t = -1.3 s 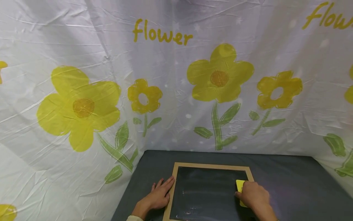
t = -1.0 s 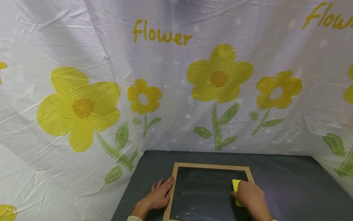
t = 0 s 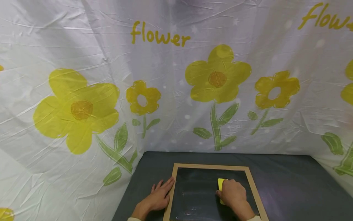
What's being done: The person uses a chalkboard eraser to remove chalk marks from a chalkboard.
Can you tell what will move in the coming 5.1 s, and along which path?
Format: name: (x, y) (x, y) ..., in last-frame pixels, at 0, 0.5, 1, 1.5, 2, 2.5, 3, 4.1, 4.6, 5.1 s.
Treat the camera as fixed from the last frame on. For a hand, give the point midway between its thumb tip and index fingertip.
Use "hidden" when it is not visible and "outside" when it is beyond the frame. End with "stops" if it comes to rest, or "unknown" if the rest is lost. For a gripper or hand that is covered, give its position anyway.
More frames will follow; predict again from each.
yellow chalkboard eraser: (223, 191) (217, 191) (210, 191) (202, 191) (194, 191) (192, 192) (193, 192) (204, 191) (212, 192) (220, 192)
right hand: (218, 190) (211, 191) (204, 191) (197, 191) (188, 192) (187, 192) (187, 191) (199, 193) (207, 193) (215, 193)

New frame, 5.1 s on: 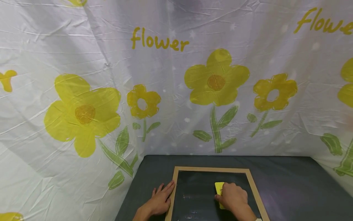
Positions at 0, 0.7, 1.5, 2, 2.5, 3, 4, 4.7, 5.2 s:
yellow chalkboard eraser: (221, 195) (236, 195) (248, 196) (248, 196) (246, 196) (238, 196) (223, 196) (214, 196) (206, 196)
right hand: (216, 196) (231, 196) (243, 197) (243, 197) (240, 198) (232, 197) (217, 197) (207, 197) (201, 197)

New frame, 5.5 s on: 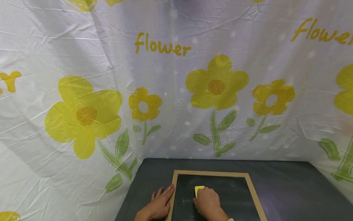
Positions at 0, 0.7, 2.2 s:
yellow chalkboard eraser: (200, 198) (186, 197) (250, 169)
right hand: (195, 200) (182, 199) (241, 167)

